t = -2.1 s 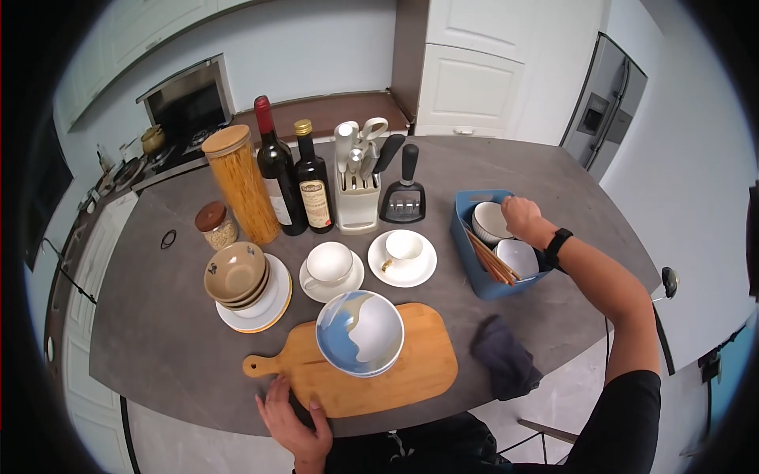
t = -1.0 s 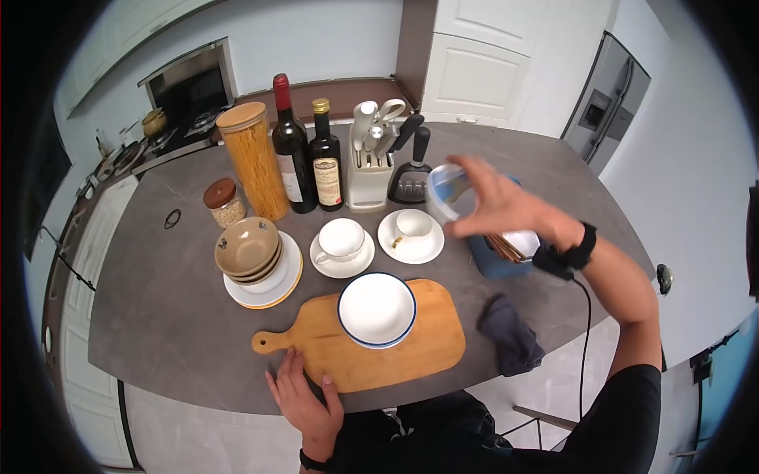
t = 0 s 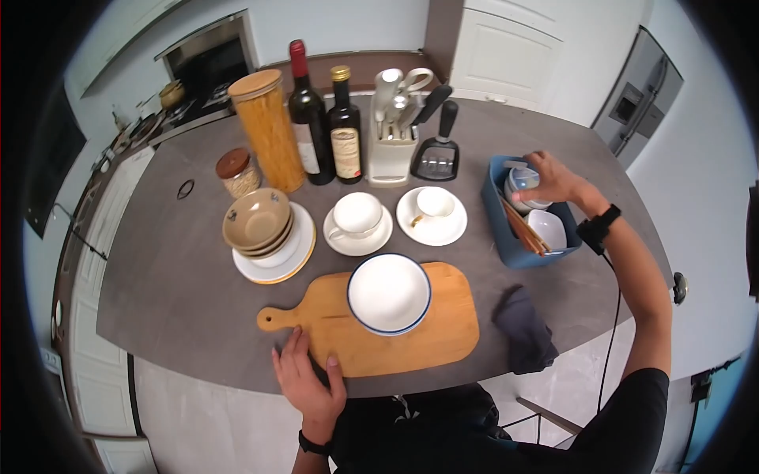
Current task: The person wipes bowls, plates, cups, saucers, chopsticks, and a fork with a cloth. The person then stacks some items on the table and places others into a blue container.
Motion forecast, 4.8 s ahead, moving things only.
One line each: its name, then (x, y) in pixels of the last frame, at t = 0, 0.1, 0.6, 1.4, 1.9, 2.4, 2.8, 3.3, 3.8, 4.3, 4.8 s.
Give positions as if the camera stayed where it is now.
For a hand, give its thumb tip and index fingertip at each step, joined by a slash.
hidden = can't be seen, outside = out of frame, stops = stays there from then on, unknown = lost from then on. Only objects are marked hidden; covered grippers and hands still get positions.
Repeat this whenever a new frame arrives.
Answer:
white bowl with blue rim: (389, 293) (389, 293) (379, 300) (528, 179) (527, 182) (532, 188) (532, 188) (532, 188) hidden hidden hidden
pale grey-white round bowl: hidden hidden hidden (389, 296) (389, 296) (389, 296) (395, 282) (534, 165) (527, 176) (540, 186) (540, 186)
white round bowl with orange motif: hidden hidden hidden hidden hidden hidden (385, 307) (385, 307) (385, 307) (381, 296) (535, 159)
left hand: (328, 358)/(306, 334) (327, 358)/(305, 335) (392, 348)/(346, 306) (395, 350)/(350, 308) (393, 350)/(349, 307) (391, 349)/(349, 307) (394, 350)/(349, 306) (391, 350)/(350, 308) (391, 349)/(345, 307) (392, 351)/(348, 309) (390, 350)/(353, 310)
right hand: (511, 203)/(524, 160) (494, 194)/(502, 152) (395, 338)/(367, 259) (519, 193)/(535, 163) (517, 201)/(531, 164) (441, 277)/(431, 196) (415, 323)/(388, 242) (526, 184)/(539, 149) (506, 196)/(522, 149) (392, 329)/(371, 257) (520, 175)/(536, 145)

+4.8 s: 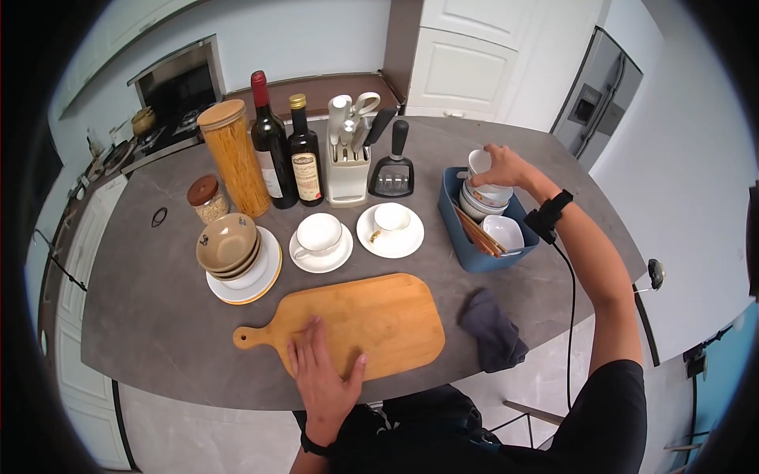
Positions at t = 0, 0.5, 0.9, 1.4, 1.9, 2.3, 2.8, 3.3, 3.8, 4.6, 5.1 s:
white round bowl with orange motif: (486, 167) (490, 182) stops
dark grey cloth: (492, 331) (492, 331) (492, 331) (492, 331) (492, 331) (492, 331) (492, 331) (490, 330) (462, 375) (468, 374) (483, 362)
small white square dish: (503, 233) (503, 233) (499, 233) (499, 227) (519, 212) (405, 282) (405, 294) stops
right hand: (471, 184)/(487, 154) (490, 185)/(513, 167) (488, 238)/(504, 224) (482, 243)/(507, 218) (502, 231)/(531, 185) (412, 321)/(405, 255) (413, 327)/(410, 255) (493, 332)/(506, 306) (486, 368)/(457, 343) (504, 351)/(485, 350) (524, 354)/(496, 345)

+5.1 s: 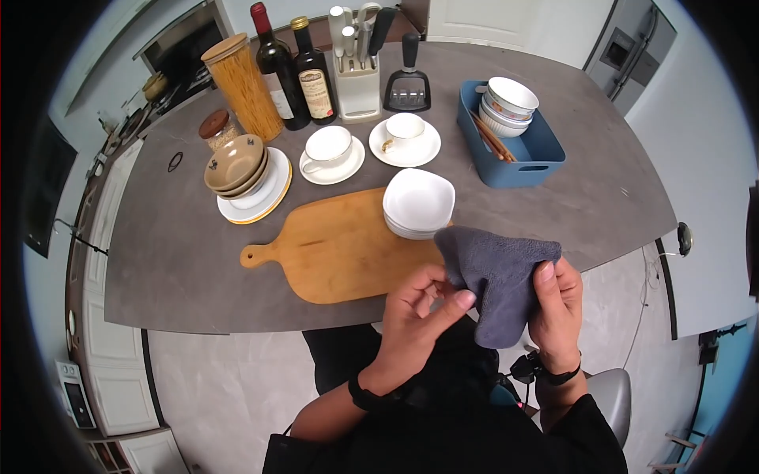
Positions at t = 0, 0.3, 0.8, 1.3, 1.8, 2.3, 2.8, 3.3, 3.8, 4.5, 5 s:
dark grey cloth: (497, 277) (499, 287) (495, 319) (529, 268) (445, 256) (441, 227) (453, 285) (465, 251) (374, 302) (498, 281) (523, 267)
small white square dish: (419, 199) (419, 199) (419, 199) (421, 195) (408, 217) (390, 246) (414, 251) (354, 285) (347, 284) (341, 239) (344, 236)
left hand: (475, 296)/(463, 293) (428, 267)/(427, 247) (482, 285)/(474, 254) (418, 230)/(429, 217) (447, 287)/(439, 253) (391, 300)/(377, 273) (424, 312)/(421, 282) (305, 311)/(356, 249) (305, 301)/(348, 266) (330, 234)/(315, 218) (412, 233)/(422, 221)
right hand: (543, 265)/(511, 252) (567, 253)/(530, 241) (522, 320)/(489, 294) (578, 252)/(538, 239) (421, 311)/(423, 238) (440, 249)/(435, 196) (443, 252)/(421, 234) (502, 261)/(465, 247) (409, 349)/(391, 314) (535, 272)/(509, 254) (563, 257)/(533, 241)

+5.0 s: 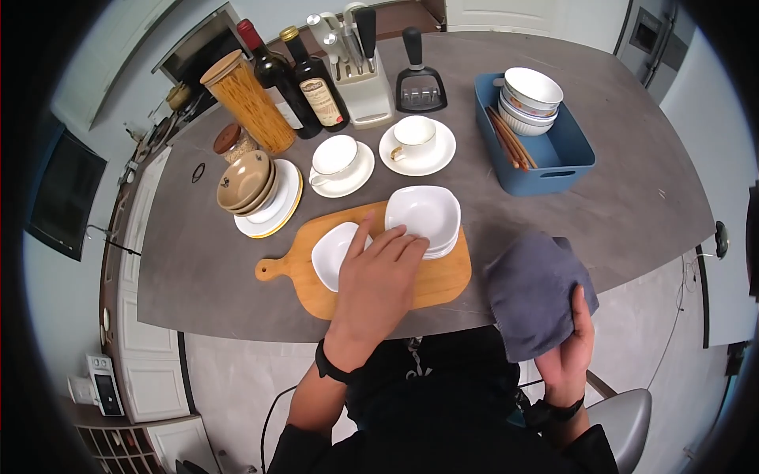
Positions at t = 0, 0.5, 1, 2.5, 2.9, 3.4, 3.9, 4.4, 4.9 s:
dark grey cloth: (536, 294) (417, 303) (458, 256) (401, 363) (465, 364) (464, 356) (470, 354) (507, 329) (424, 291)
small white square dish: (423, 217) (415, 236) (404, 262) (357, 308) (326, 251) (345, 253) stops
small white square dish: hidden (409, 219) (409, 219) (409, 219) (409, 219) (409, 219) (409, 219) (419, 221) (418, 325)
left hand: (411, 256)/(421, 244) (446, 334)/(435, 283) (401, 320)/(399, 306) (323, 309)/(341, 270) (305, 254)/(308, 234) (319, 245)/(318, 226) (317, 244)/(310, 228) (407, 259)/(415, 245) (416, 344)/(413, 318)
right hand: (582, 286)/(552, 262) (409, 336)/(407, 276) (447, 267)/(428, 236) (432, 409)/(407, 359) (512, 345)/(474, 329) (505, 334)/(472, 324) (511, 331)/(479, 320) (555, 317)/(518, 297) (405, 315)/(407, 264)

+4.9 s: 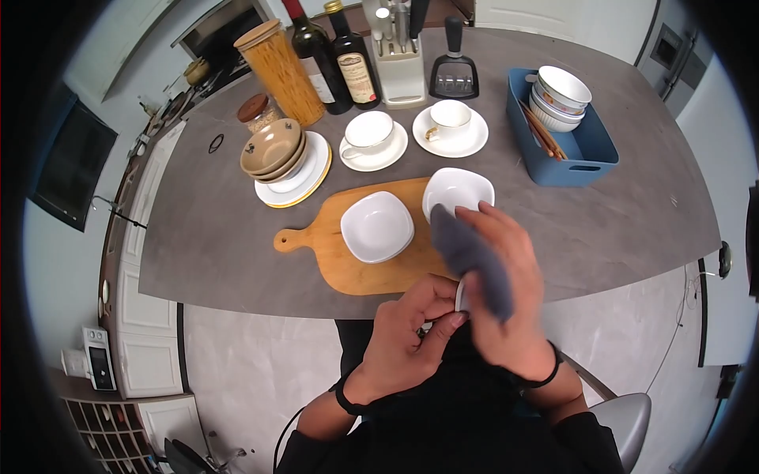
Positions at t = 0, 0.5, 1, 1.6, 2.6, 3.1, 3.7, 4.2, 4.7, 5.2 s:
dark grey cloth: (473, 258) (457, 283) (468, 329) (424, 311) (472, 330) (503, 337) (460, 294) (482, 253) (480, 309) (492, 290)
small white square dish: (460, 296) (432, 232) (419, 291) (397, 267) (380, 223) stops
small white square dish: (459, 197) (459, 197) (459, 197) (459, 197) (459, 197) (462, 197) (448, 225) (433, 255) (453, 274) (381, 248)
left hand: (454, 318)/(453, 290) (431, 285)/(438, 271) (438, 321)/(392, 237) (368, 293)/(403, 246) (362, 216)/(352, 201) (459, 240)/(473, 217) (479, 312)/(474, 272) (423, 309)/(414, 287) (438, 325)/(434, 310) (355, 243)/(344, 220)
right hand: (452, 283)/(458, 229) (458, 278)/(437, 247) (449, 293)/(434, 276) (431, 366)/(415, 320) (476, 350)/(475, 336) (532, 326)/(511, 311) (446, 350)/(450, 292) (483, 259)/(461, 234) (474, 279)/(458, 263) (500, 274)/(491, 266)

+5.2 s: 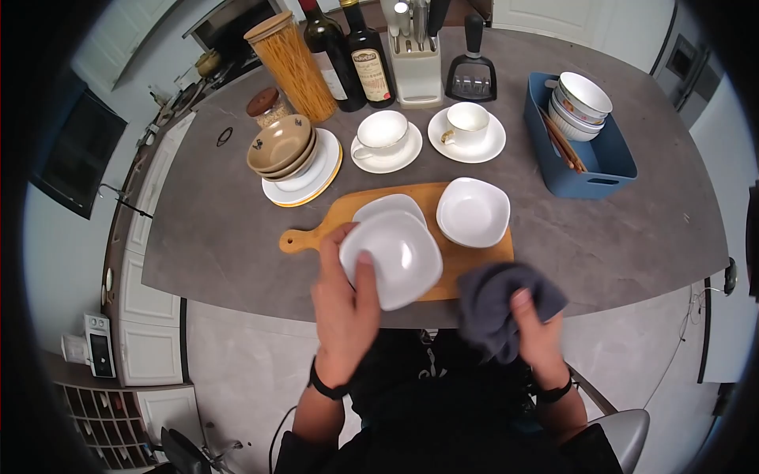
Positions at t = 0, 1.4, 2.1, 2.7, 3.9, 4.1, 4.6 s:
dark grey cloth: (504, 306) (556, 257) (489, 275) (477, 325) (540, 275) (543, 276) (564, 273)
small white square dish: (391, 258) (386, 228) (386, 228) (386, 228) hidden hidden hidden
small white square dish: (473, 212) (475, 212) (475, 312) (440, 266) (391, 225) stops
left hand: (365, 252)/(354, 226) (473, 250)/(481, 236) (456, 337)/(457, 319) (440, 326)/(457, 303) (359, 214)/(352, 206) (353, 212)/(346, 207) (477, 261)/(485, 245)
right hand: (513, 291)/(504, 281) (602, 255)/(574, 231) (493, 260)/(466, 247) (463, 312)/(442, 285) (540, 259)/(540, 246) (544, 260)/(542, 244) (603, 282)/(576, 251)

